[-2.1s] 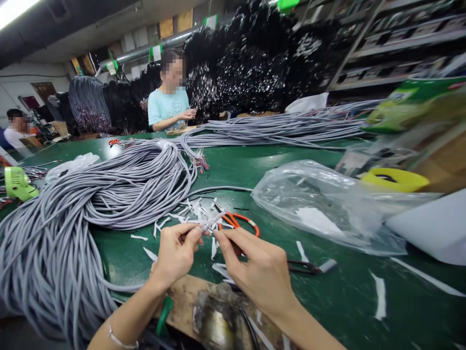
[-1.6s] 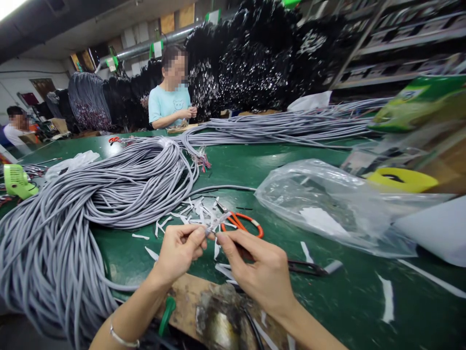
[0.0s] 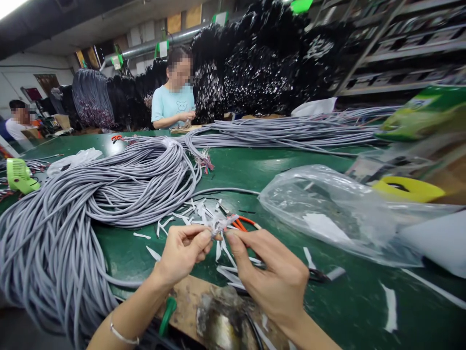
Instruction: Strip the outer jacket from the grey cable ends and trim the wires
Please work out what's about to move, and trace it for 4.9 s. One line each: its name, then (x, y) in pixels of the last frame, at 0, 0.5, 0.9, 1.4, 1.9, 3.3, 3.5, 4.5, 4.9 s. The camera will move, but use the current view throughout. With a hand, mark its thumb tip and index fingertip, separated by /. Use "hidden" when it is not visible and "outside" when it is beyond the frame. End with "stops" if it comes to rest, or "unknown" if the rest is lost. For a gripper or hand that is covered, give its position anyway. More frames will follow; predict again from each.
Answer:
grey cable: (213, 231) (215, 231) (213, 232) (214, 229) (215, 231) (219, 235) (216, 238) (204, 228) (224, 241)
thin black blade tool: hidden hidden hidden (244, 253) (249, 250) hidden hidden hidden (299, 268)
left hand: (217, 231)/(224, 243) (214, 234)/(221, 237) (205, 229)/(212, 228) (213, 234)/(215, 228) (217, 230)/(217, 241) (224, 239)/(216, 244) (222, 239)/(212, 255) (208, 225)/(208, 238) (222, 237)/(227, 253)
right hand: (229, 237)/(223, 240) (229, 236)/(223, 236) (218, 248)/(216, 254) (220, 233)/(217, 228) (225, 234)/(217, 237) (221, 235)/(219, 236) (226, 226)/(225, 228) (213, 239)/(208, 242) (241, 238)/(229, 240)

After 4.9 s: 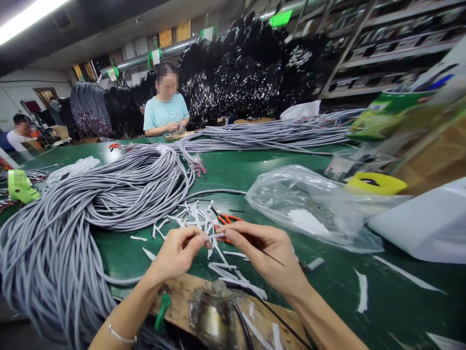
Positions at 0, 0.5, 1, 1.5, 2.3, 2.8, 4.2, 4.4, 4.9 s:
grey cable: (209, 237) (209, 241) (207, 243) (209, 234) (207, 233) (201, 227) (207, 240) (206, 237) (204, 234)
thin black blade tool: (268, 255) (244, 260) (241, 262) (238, 263) (235, 256) (233, 252) (242, 264) (259, 241) (230, 247)
left hand: (207, 233)/(214, 248) (204, 241)/(220, 241) (207, 241)/(215, 245) (202, 239)/(213, 235) (205, 232)/(211, 254) (198, 231)/(205, 229) (202, 240)/(205, 219) (204, 240)/(208, 229) (202, 238)/(209, 225)
right hand: (221, 233)/(214, 236) (212, 237)/(226, 260) (214, 231)/(218, 240) (215, 236)/(219, 250) (219, 225)/(215, 231) (216, 236)/(209, 244) (221, 255)/(237, 275) (228, 232)/(234, 251) (211, 236)/(208, 244)

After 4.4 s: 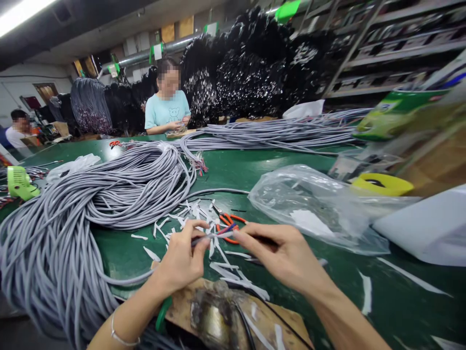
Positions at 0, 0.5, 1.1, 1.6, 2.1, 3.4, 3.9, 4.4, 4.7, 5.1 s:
grey cable: (208, 236) (206, 233) (189, 219) (198, 224) (197, 224) (203, 230) (197, 228) (196, 227) (202, 233) (204, 234)
orange-handled scissors: (229, 223) (229, 223) (229, 223) (229, 223) (229, 223) (229, 223) (230, 225) (238, 237) (232, 245) (234, 250)
black snips: (297, 265) (297, 265) (297, 265) (244, 240) (205, 221) (238, 233) (252, 266) stops
thin black blade tool: (264, 241) (234, 247) (206, 258) stops
left hand: (206, 239)/(211, 228) (205, 238)/(212, 225) (189, 221)/(193, 217) (198, 225)/(205, 232) (201, 224)/(204, 233) (210, 236)/(205, 226) (196, 230)/(203, 227) (194, 227)/(204, 227) (200, 233)/(211, 236) (202, 235)/(211, 236)
right hand: (232, 232)/(238, 251) (214, 235)/(210, 244) (212, 254)/(210, 253) (253, 243)/(242, 236) (206, 225)/(202, 226) (218, 233)/(222, 247) (234, 225)/(232, 227) (220, 232)/(231, 236) (218, 237)/(220, 240) (221, 241)/(230, 251)

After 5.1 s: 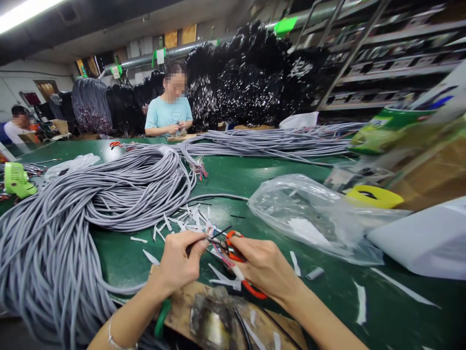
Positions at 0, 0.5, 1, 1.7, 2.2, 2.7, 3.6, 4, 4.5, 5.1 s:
grey cable: (206, 239) outside outside hidden hidden hidden hidden hidden hidden hidden
grey cable: hidden hidden hidden (155, 222) (133, 239) (83, 278) (219, 238) (215, 235) (221, 242) (219, 243)
orange-handled scissors: (235, 257) (235, 228) stops
thin black blade tool: (204, 263) (204, 263) (204, 263) (225, 246) (224, 250) (238, 263) (252, 240) (246, 257) (247, 266) (248, 265)
left hand: (204, 240)/(212, 241) outside outside (161, 223)/(153, 228) unknown
right hand: (223, 247)/(231, 257) (234, 233)/(229, 227) (228, 266)/(216, 266) (218, 244)/(219, 248) (222, 240)/(224, 253) (216, 263)/(203, 248) (230, 232)/(235, 228) (229, 243)/(225, 255) (228, 246)/(224, 252) (229, 246)/(225, 251)

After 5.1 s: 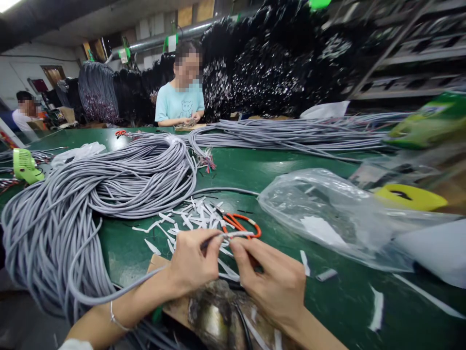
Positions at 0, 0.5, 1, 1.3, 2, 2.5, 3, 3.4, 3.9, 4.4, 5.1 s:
grey cable: (223, 236) (215, 224) (219, 229) (220, 230) (217, 230) (204, 219) (215, 224) (215, 225) (215, 225) (215, 228) (197, 214)
thin black blade tool: (253, 260) (254, 248) (252, 253) (251, 254) (241, 257) (262, 253) (250, 247) (247, 246) hidden hidden hidden
left hand: (221, 239)/(229, 240) (215, 227)/(219, 225) (216, 232)/(219, 228) (218, 233)/(221, 230) (211, 234)/(218, 237) (200, 216)/(204, 221) (212, 222)/(207, 241) (214, 224)/(211, 241) (214, 223)/(211, 244) (214, 231)/(219, 224) (199, 218)/(205, 223)
right hand: (234, 240)/(229, 244) (239, 230)/(235, 235) (235, 235)/(230, 240) (232, 235)/(228, 242) (226, 237)/(221, 241) (234, 235)/(226, 243) (230, 229)/(225, 235) (230, 229)/(226, 236) (232, 231)/(229, 237) (236, 226)/(232, 229) (240, 251)/(237, 264)

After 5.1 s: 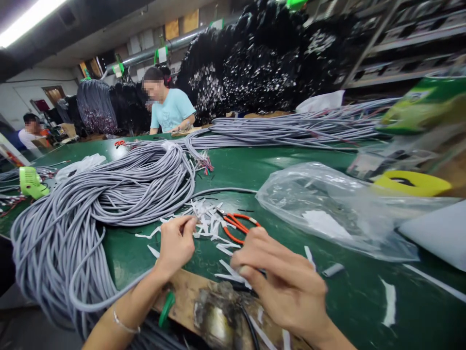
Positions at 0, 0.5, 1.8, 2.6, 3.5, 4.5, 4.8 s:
grey cable: (197, 218) (216, 230) (210, 230) (208, 245) (205, 243) (217, 240) (220, 240)
left hand: (198, 222)/(205, 226) (212, 234)/(216, 232) (216, 227)/(212, 234) (215, 234)/(222, 252) (218, 233)/(216, 237) (217, 233)/(214, 252) (218, 236)/(223, 249)
right hand: (235, 252)/(234, 265) (226, 230)/(221, 236) (211, 237)/(212, 242) (214, 230)/(217, 238) (210, 241)/(200, 235) (221, 237)/(218, 241) (223, 231)/(224, 249)

